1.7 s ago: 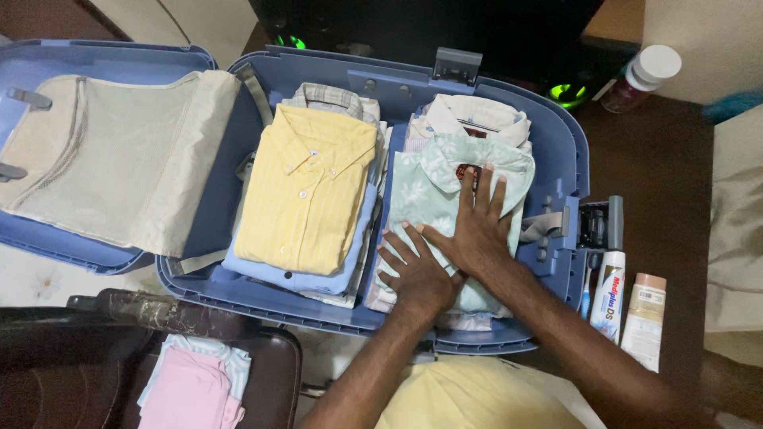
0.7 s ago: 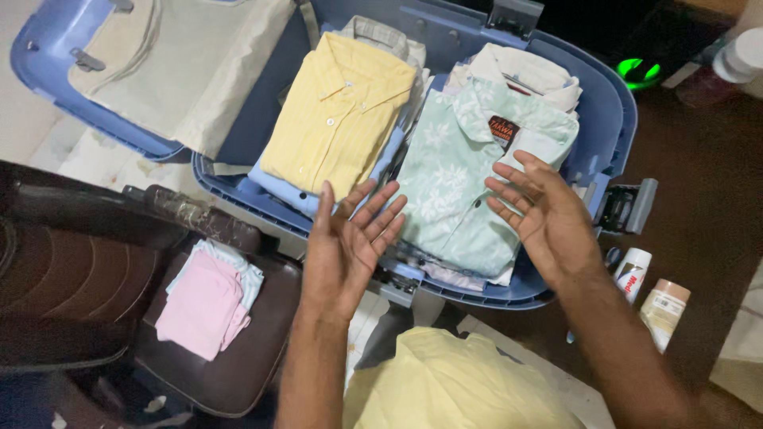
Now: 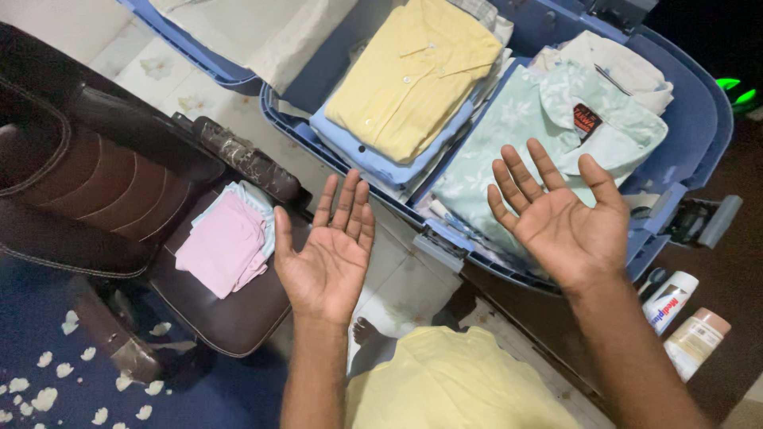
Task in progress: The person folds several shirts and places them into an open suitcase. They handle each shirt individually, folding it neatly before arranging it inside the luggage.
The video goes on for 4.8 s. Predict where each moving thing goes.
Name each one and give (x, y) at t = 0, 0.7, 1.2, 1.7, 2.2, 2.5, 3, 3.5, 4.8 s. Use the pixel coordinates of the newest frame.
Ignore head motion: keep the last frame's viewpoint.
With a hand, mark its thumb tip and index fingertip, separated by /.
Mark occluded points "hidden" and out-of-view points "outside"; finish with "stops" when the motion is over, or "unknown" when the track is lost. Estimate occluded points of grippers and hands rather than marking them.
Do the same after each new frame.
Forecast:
pink shirt: (223, 244) (223, 244) (223, 244) (223, 244) (223, 244) (223, 244) (223, 244) (232, 259) (221, 253)
left hand: (275, 207)/(334, 177) (94, 340)/(152, 290) (28, 417)/(81, 361) outside/(34, 333) outside/(39, 307) (47, 322)/(88, 295) (87, 303)/(126, 280) (184, 278)/(185, 279) (174, 273)/(172, 258)
right hand: (587, 158)/(529, 141) (343, 219)/(312, 212) (221, 267)/(207, 266) (129, 235)/(125, 243) (123, 227)/(119, 241) (166, 237)/(167, 248) (198, 246)/(207, 253) (201, 242)/(201, 253) (184, 244)/(210, 259)

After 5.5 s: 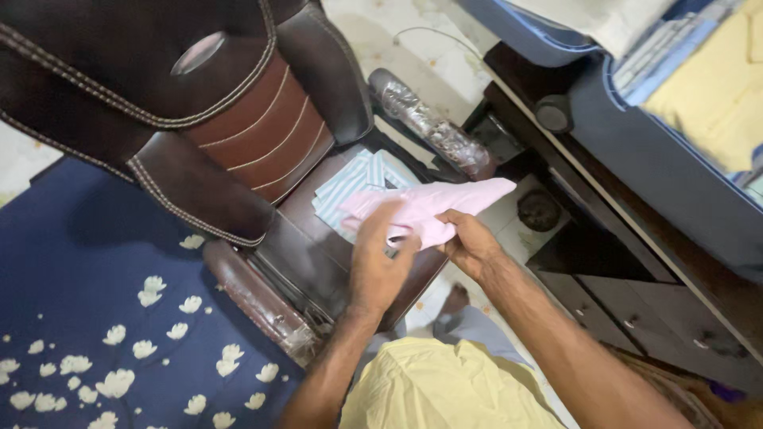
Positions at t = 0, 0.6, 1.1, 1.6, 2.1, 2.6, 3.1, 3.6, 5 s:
pink shirt: (427, 209) (569, 230) (670, 320) (641, 295) (710, 237) outside outside (724, 266) (595, 263)
left hand: (415, 235)/(395, 208) (523, 228)/(536, 219) (658, 303)/(656, 274) (659, 322)/(631, 261) (686, 352)/(744, 282) outside outside (694, 244)/(701, 218) (568, 278)/(557, 230)
right hand: (441, 215)/(430, 210) (581, 281)/(564, 246) (725, 336)/(678, 292) (753, 316)/(697, 286) outside/(677, 251) outside outside/(749, 241) outside outside

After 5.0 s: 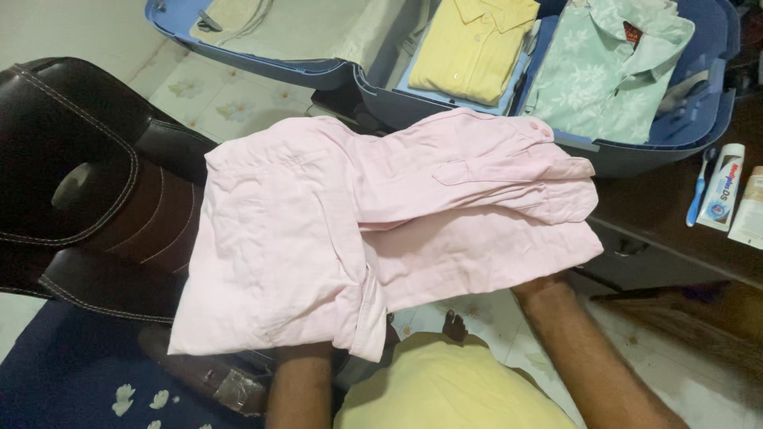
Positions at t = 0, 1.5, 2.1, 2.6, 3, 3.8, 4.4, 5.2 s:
pink shirt: (376, 226) (367, 207) (372, 167) (376, 139) (350, 160) (365, 180) (369, 210) (365, 215)
left hand: (342, 244)/(333, 217) (422, 234)/(415, 207) unknown
right hand: (543, 195)/(499, 182) (377, 195)/(365, 171) (393, 311)/(373, 321) (425, 215)/(409, 208) (499, 167)/(464, 156) (483, 195)/(474, 179) (519, 199)/(495, 184) (495, 188)/(476, 181)

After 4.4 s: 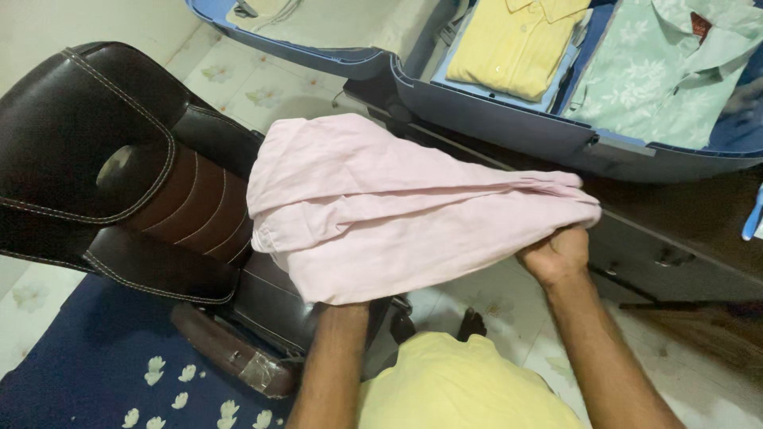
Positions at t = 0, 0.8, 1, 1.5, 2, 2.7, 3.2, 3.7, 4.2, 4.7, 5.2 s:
pink shirt: (393, 209) (389, 214) (407, 212) (426, 220) (370, 226) (392, 216) (397, 229) (415, 214) (456, 194) (467, 215) (526, 205)
right hand: (552, 207)/(528, 189) (528, 194)/(508, 185) (530, 182)/(510, 172) (522, 159)/(502, 148) (378, 224)/(376, 178) (480, 197)/(447, 190) (459, 226)/(447, 195) (476, 210)/(473, 167) (437, 219)/(443, 180) (525, 215)/(537, 170) (613, 184)/(582, 162)

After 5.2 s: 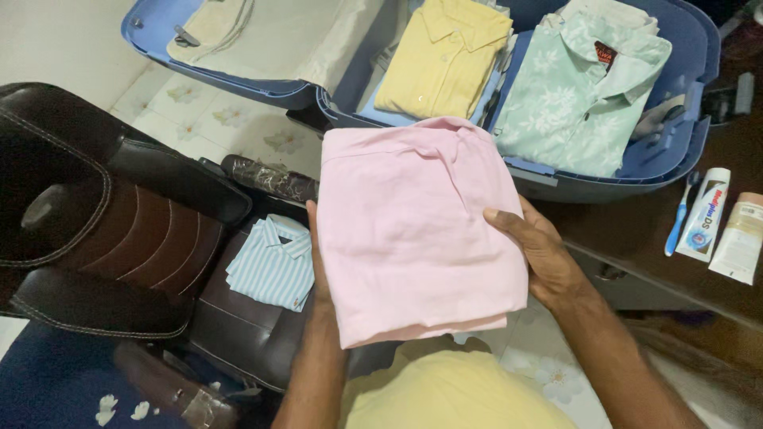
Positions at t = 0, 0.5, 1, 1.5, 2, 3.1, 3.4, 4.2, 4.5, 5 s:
pink shirt: (420, 229) (403, 160) (396, 72) (418, 43) (417, 40) (425, 60) (421, 59) (425, 47) stops
left hand: (312, 202)/(369, 183) (321, 145)/(358, 142) (338, 78)/(368, 75) (371, 54)/(388, 53) (380, 43)/(329, 43) (441, 105)/(392, 45) (441, 103)/(391, 42) (539, 153)/(536, 78) (550, 163)/(537, 92) (556, 160)/(538, 92)
right hand: (490, 207)/(476, 183) (481, 136)/(479, 115) (490, 49)/(483, 50) (493, 9)/outside outside (403, 47)/(412, 7) (407, 34)/(412, 0) (523, 41)/(546, 7) (522, 61)/(546, 22) (524, 56)/(547, 20)

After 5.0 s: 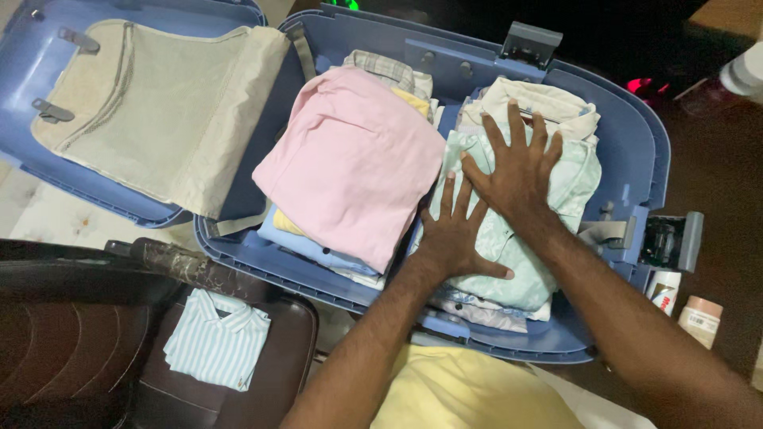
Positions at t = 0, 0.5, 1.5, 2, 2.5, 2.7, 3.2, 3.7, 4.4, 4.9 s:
pink shirt: (352, 164) (352, 164) (360, 170) (366, 172) (366, 168) (362, 169) (353, 164) (324, 165) (316, 158) (312, 154)
left hand: (507, 279)/(484, 191) (450, 219)/(437, 180) (291, 126)/(311, 144) (302, 132)/(320, 156) (304, 133)/(310, 161) (306, 137)/(317, 161) (302, 140)/(313, 158) (244, 106)/(260, 129) (295, 137)/(286, 95) (281, 129)/(272, 95)
right hand: (464, 161)/(486, 118) (460, 140)/(479, 104) (422, 146)/(401, 142) (409, 149)/(395, 147) (406, 139)/(396, 141) (381, 135)/(393, 160) (354, 132)/(385, 142) (355, 138)/(384, 146) (356, 139)/(377, 140) (331, 137)/(383, 120)

